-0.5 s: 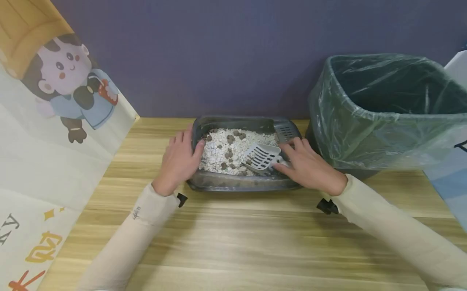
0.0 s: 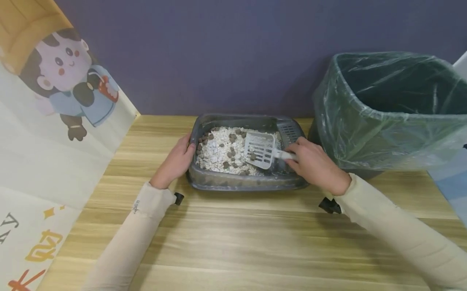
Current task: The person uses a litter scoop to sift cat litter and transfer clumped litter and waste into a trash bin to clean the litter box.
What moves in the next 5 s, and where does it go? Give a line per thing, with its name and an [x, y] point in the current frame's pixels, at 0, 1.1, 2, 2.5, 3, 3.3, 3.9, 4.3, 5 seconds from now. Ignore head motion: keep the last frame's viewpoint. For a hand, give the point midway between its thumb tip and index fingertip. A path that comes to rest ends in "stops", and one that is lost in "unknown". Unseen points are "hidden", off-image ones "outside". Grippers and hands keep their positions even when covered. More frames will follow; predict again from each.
white slotted litter scoop: [269, 152] [255, 157] [253, 136] [253, 134] [253, 137] [253, 138] [250, 142] stops
right hand: [288, 158] [273, 159] [276, 149] [276, 148] [276, 150] stops

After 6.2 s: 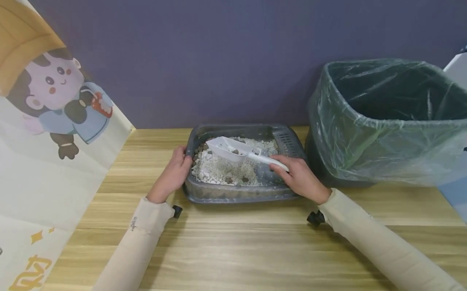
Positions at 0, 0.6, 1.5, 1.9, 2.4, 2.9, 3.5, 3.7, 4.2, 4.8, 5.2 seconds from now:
white slotted litter scoop: [244, 153] [246, 149] [264, 133] [323, 97] [430, 79] [417, 87] [330, 99] [285, 137] [270, 166] [234, 175] [234, 167]
right hand: [271, 163] [273, 160] [298, 148] [375, 112] outside outside [387, 106] [323, 137] [290, 157] [256, 178] [259, 171]

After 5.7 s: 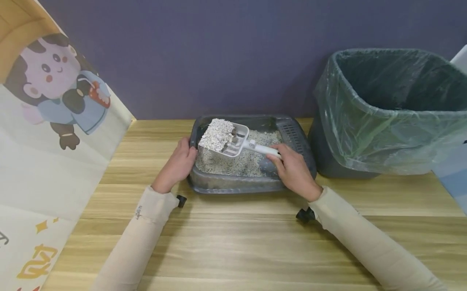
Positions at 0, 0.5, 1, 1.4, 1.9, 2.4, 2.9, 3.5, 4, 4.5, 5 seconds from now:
white slotted litter scoop: [239, 141] [243, 135] [243, 133] [241, 135] [242, 137] [244, 136] [247, 135] [244, 137] [245, 137] [246, 140] [248, 139]

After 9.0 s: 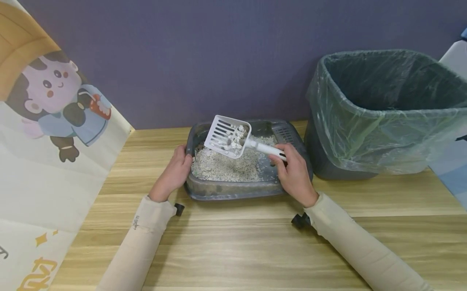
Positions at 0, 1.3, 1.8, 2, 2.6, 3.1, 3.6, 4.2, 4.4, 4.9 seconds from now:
white slotted litter scoop: [243, 140] hidden [404, 74] [411, 64] [296, 124] [267, 141] [266, 154] [270, 135] [267, 137] [256, 143]

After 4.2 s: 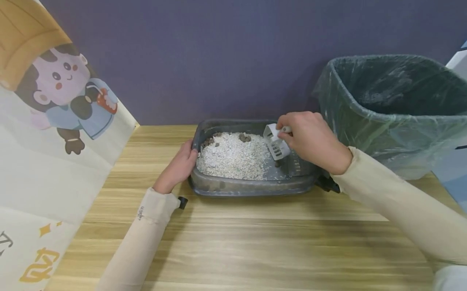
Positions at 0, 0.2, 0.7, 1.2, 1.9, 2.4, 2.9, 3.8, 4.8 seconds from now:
white slotted litter scoop: [276, 138] [273, 141] [262, 146] [256, 149] [268, 156] [260, 161] [243, 169] [238, 169] [235, 158]
right hand: [280, 133] [274, 139] [266, 149] [264, 153] [266, 145] [276, 148] [264, 170] [258, 175] [262, 166]

